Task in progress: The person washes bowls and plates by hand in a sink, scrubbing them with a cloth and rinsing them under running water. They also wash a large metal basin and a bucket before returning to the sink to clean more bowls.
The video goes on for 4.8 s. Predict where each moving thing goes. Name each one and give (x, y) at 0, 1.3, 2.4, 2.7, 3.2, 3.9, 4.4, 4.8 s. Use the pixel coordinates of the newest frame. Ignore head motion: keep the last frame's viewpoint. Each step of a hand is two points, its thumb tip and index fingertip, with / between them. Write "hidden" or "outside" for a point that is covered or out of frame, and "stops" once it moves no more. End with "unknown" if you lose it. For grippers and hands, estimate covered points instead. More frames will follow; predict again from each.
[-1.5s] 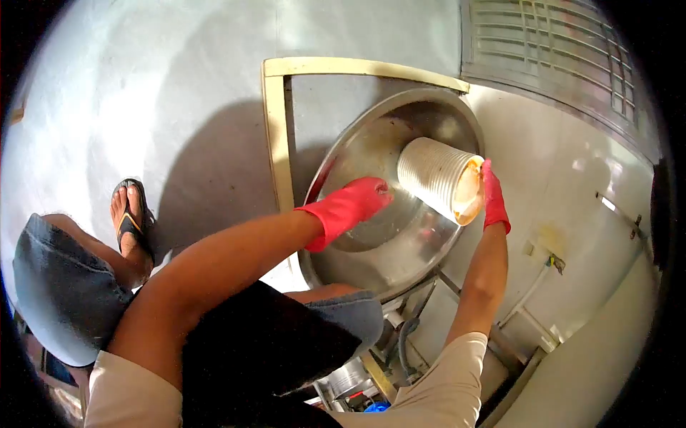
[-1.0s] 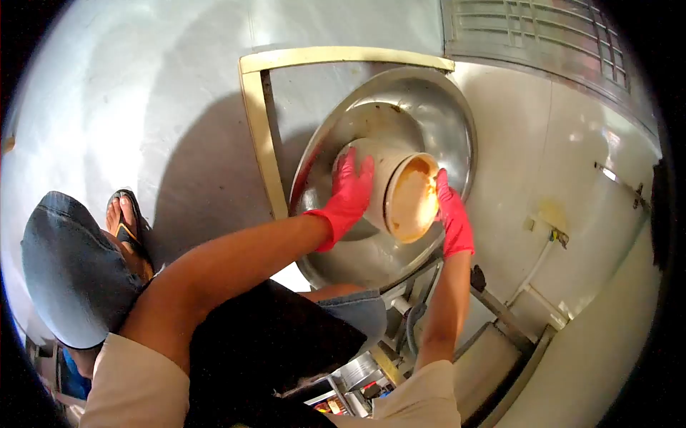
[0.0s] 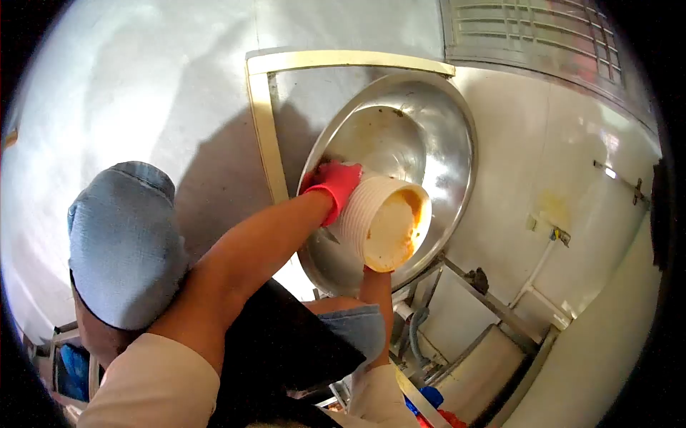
stack of dirty white bowls: (381, 221) hidden hidden outside outside (413, 419) stops

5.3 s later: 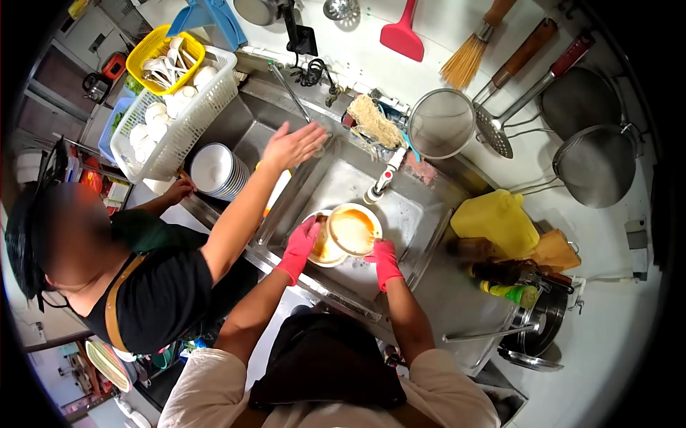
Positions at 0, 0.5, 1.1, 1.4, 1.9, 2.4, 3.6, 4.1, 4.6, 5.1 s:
white bowl with orange sauce: (354, 229) (371, 215) hidden hidden hidden hidden hidden hidden hidden hidden
white bowl with orange sauce: hidden (326, 233) (326, 235) (331, 236) (380, 235) (374, 229) (375, 253) stops
white bowl with orange spot: hidden hidden hidden hidden (328, 235) (328, 235) (328, 235) (325, 239) (363, 219) (360, 200)
left hand: (317, 228)/(313, 218) (311, 253)/(306, 234) (309, 254)/(299, 233) (312, 253)/(303, 233) (311, 251)/(300, 231) stops
right hand: (372, 238)/(371, 240) (380, 222)/(378, 227) (350, 231)/(353, 226) (356, 231)/(358, 227) (384, 250)/(384, 250) (356, 228)/(355, 227) (363, 246)/(365, 245) (349, 228)/(352, 222) (381, 227)/(378, 231) (358, 214)/(357, 215)

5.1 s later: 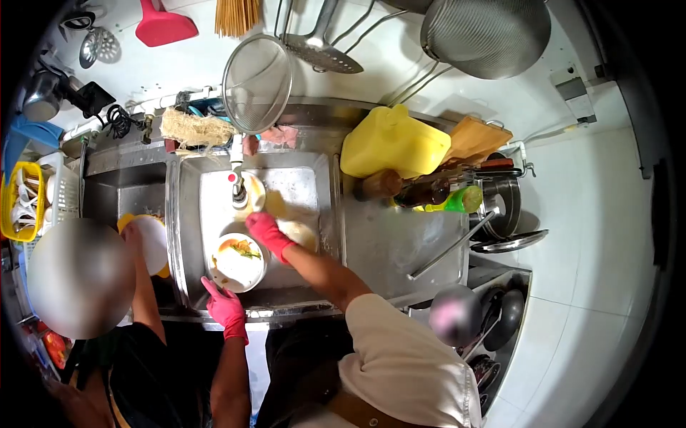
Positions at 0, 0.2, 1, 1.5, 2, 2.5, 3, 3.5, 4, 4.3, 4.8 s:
white bowl with orange spot: (250, 196) (235, 204) (235, 204) (235, 204) (235, 204) (235, 204) hidden hidden hidden hidden hidden
white bowl with sauce and greens: (237, 262) (234, 262) (262, 228) (281, 198) (281, 198) (281, 198) (281, 198) (281, 198) (281, 198) (281, 198) hidden
white bowl with sauce smears: hidden hidden (232, 264) (232, 264) (230, 264) (224, 268) (267, 234) (289, 262) (285, 247) (264, 267) (264, 267)
right hand: (245, 221)/(247, 221) (236, 245)/(238, 243) (280, 230)/(279, 227) (297, 219)/(294, 220) (248, 241)/(252, 238) (245, 249)/(246, 243) (299, 214)/(300, 208) (310, 239)/(314, 236) (300, 236)/(302, 237) (245, 237)/(248, 235) (249, 245)/(252, 243)

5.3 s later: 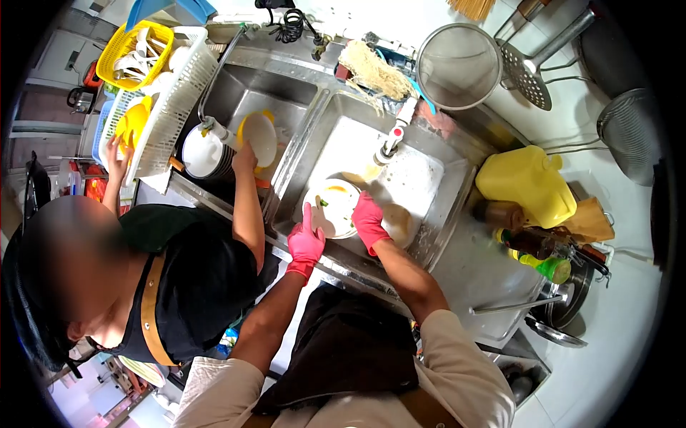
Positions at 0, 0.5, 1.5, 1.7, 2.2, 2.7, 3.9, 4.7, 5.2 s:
white bowl with green scraps: (332, 209) (368, 188) (408, 176) stops
white bowl: hidden (335, 211) (335, 210) (335, 211) (371, 200) (389, 220) (378, 230) stops
white bowl with orange sauce: hidden hidden hidden hidden (335, 210) (335, 210) (328, 212) (311, 211) (362, 172)
right hand: (355, 205)/(363, 198) (387, 202)/(386, 201) (363, 193)/(365, 188) (362, 193)/(365, 188) (397, 194)/(397, 193) (403, 199)/(402, 202) (350, 205)/(355, 196) (332, 208)/(331, 198) (377, 179)/(376, 186)

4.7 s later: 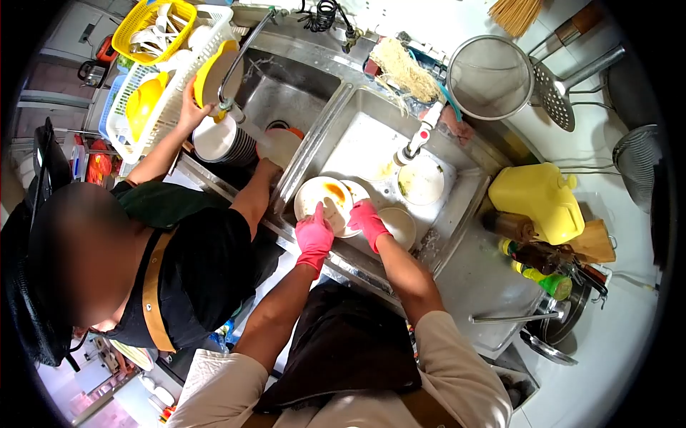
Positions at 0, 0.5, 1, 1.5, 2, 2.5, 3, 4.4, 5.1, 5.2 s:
white bowl with orange sauce: (324, 205) (379, 171) (374, 163) (368, 149) (368, 149) (368, 149) (368, 149) hidden hidden hidden
white bowl with red streak: hidden (345, 207) (345, 207) (345, 207) (343, 208) (330, 203) (330, 203) (375, 147) stops
right hand: (343, 204)/(343, 194) (392, 179)/(390, 186) (381, 179)/(385, 184) (379, 205)/(381, 202) (362, 190)/(365, 187) (364, 199)/(365, 200) (349, 193)/(355, 193) (393, 162)/(394, 162) (357, 196)/(364, 191) (350, 202)/(352, 198)

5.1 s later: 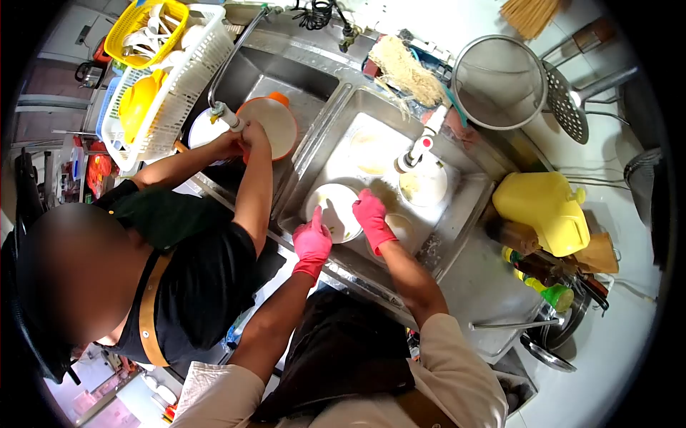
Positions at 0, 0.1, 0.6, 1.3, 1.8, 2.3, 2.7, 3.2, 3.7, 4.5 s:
white bowl with small specks: (333, 213) (328, 209) (394, 193) (383, 195) (385, 194) (385, 194) hidden hidden hidden hidden
white bowl: hidden hidden (334, 210) (334, 210) (329, 206) (326, 208) (390, 195) (386, 195) (383, 187) (383, 187)
white bowl with orange spot: hidden hidden hidden hidden hidden hidden (330, 207) (330, 207) (330, 207) (351, 204)
right hand: (357, 200)/(364, 196) (349, 207)/(352, 202) (412, 199)/(418, 190) (400, 199)/(402, 200) (355, 195)/(358, 193) (350, 205)/(354, 197) (414, 200)/(418, 197) (403, 203)/(402, 208) (373, 190)/(373, 187) (375, 198)/(376, 193)

